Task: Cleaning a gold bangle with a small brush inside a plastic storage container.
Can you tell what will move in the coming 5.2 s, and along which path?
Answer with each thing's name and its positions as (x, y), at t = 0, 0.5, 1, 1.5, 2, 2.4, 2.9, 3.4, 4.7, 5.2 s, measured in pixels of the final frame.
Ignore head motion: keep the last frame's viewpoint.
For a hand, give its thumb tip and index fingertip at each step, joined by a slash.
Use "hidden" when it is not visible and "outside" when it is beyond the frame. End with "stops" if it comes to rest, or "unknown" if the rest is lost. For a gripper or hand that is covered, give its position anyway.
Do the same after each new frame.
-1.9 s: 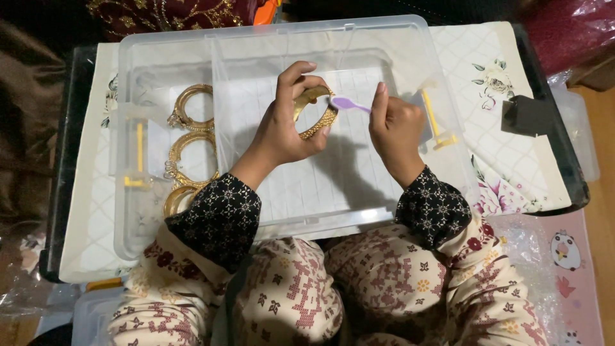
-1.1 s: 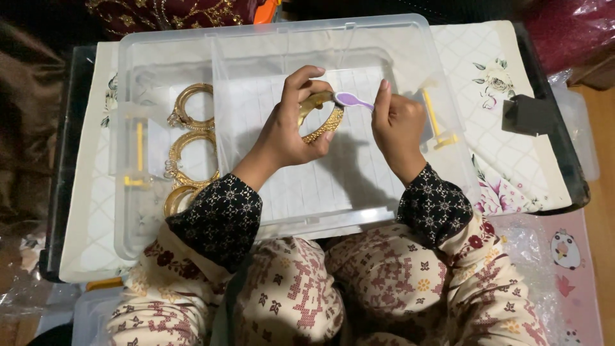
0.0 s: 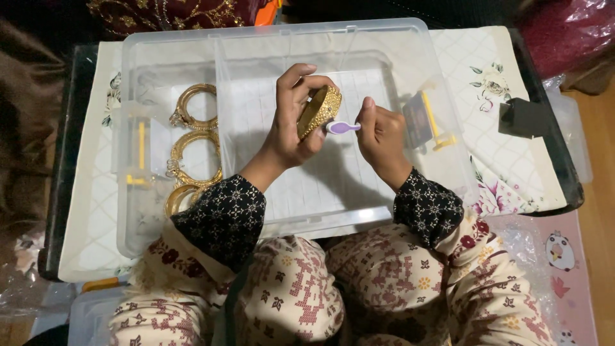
wide textured gold bangle: (319, 112) (320, 112) (319, 109) (316, 106) (317, 109) (315, 108) (315, 107) (305, 104) (294, 96) (297, 99)
purple and white toothbrush: (357, 127) (364, 116) (368, 110) (358, 122) (368, 110) (366, 113) (366, 104) (339, 116) stops
left hand: (329, 132)/(313, 66) (331, 131)/(314, 67) (324, 124)/(315, 66) (320, 121)/(309, 63) (322, 124)/(311, 66) (321, 124)/(308, 65) (322, 122)/(310, 66) (312, 121)/(302, 62) (303, 111)/(284, 53) (305, 119)/(293, 55)
right hand: (368, 98)/(358, 138) (376, 92)/(362, 135) (378, 91)/(365, 127) (368, 98)/(362, 128) (378, 90)/(369, 124) (377, 91)/(366, 124) (376, 95)/(357, 120) (335, 123)/(334, 132) stops

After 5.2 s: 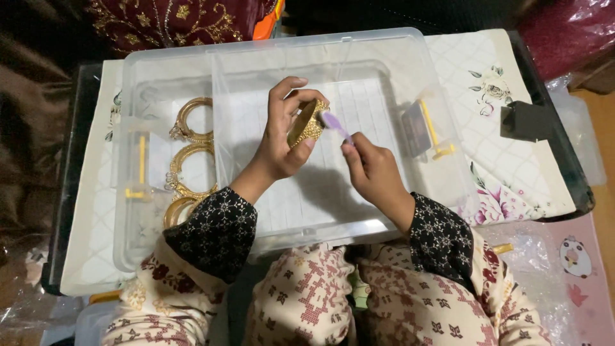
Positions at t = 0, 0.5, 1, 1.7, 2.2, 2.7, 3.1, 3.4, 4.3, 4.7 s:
purple and white toothbrush: (348, 138) (344, 143) (338, 150) (345, 147) (349, 143) (353, 135) (349, 143) (345, 152) (352, 143) (356, 131)
right hand: (345, 145)/(346, 155) (342, 150)/(341, 161) (333, 157)/(339, 168) (342, 154)/(341, 161) (347, 151)/(347, 158) (351, 145)/(350, 152) (346, 148)/(348, 154) (341, 157)/(343, 155) (346, 147)/(351, 154) (350, 142)/(353, 152)

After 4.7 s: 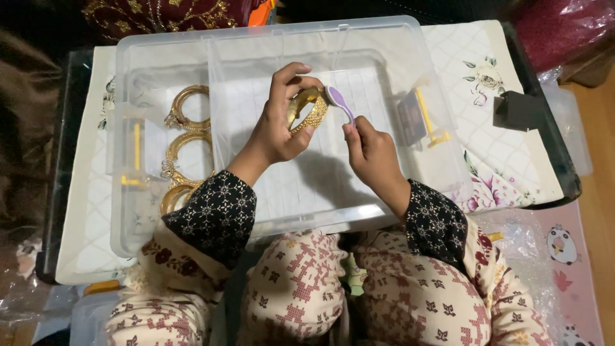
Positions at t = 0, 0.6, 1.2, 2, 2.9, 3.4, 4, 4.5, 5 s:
wide textured gold bangle: (307, 111) (311, 112) (309, 112) (310, 110) (329, 127) (314, 109) (309, 111) stops
purple and white toothbrush: (351, 117) (347, 125) (347, 124) (339, 135) (365, 122) (356, 120) (348, 120) (343, 129) (350, 116)
left hand: (314, 130)/(306, 68) (332, 141)/(311, 70) (336, 153)/(307, 66) (337, 142)/(308, 70) (340, 140)/(336, 99) (324, 119)/(323, 85) (318, 128)/(320, 85) (321, 132)/(319, 86) (318, 125)/(317, 84)
right hand: (345, 129)/(347, 139) (346, 133)/(347, 143) (347, 131)/(348, 137) (339, 140)/(341, 145) (345, 128)/(342, 140) (362, 118)/(343, 139) (347, 122)/(343, 137) (339, 130)/(343, 137) (349, 117)/(347, 129)

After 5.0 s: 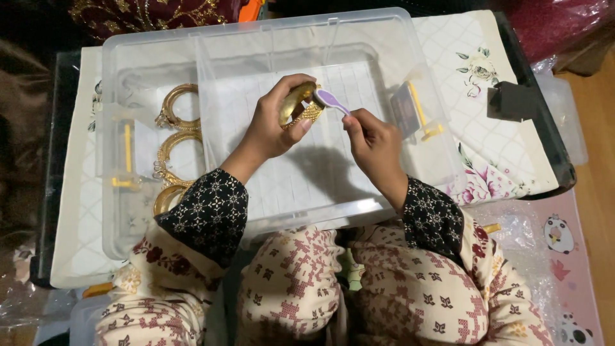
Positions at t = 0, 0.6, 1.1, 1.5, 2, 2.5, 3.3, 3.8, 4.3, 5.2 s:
purple and white toothbrush: (347, 112) (354, 113) (358, 106) (354, 111) (353, 107) (342, 121) (340, 120) (349, 109) (339, 126) (349, 117)
right hand: (345, 114)/(344, 126) (351, 113)/(347, 126) (358, 109)/(348, 123) (351, 114)/(343, 128) (353, 110)/(343, 126) (339, 122)/(337, 130) (337, 121)/(336, 126) (348, 115)/(344, 125) (336, 129)/(337, 134) (345, 122)/(342, 131)

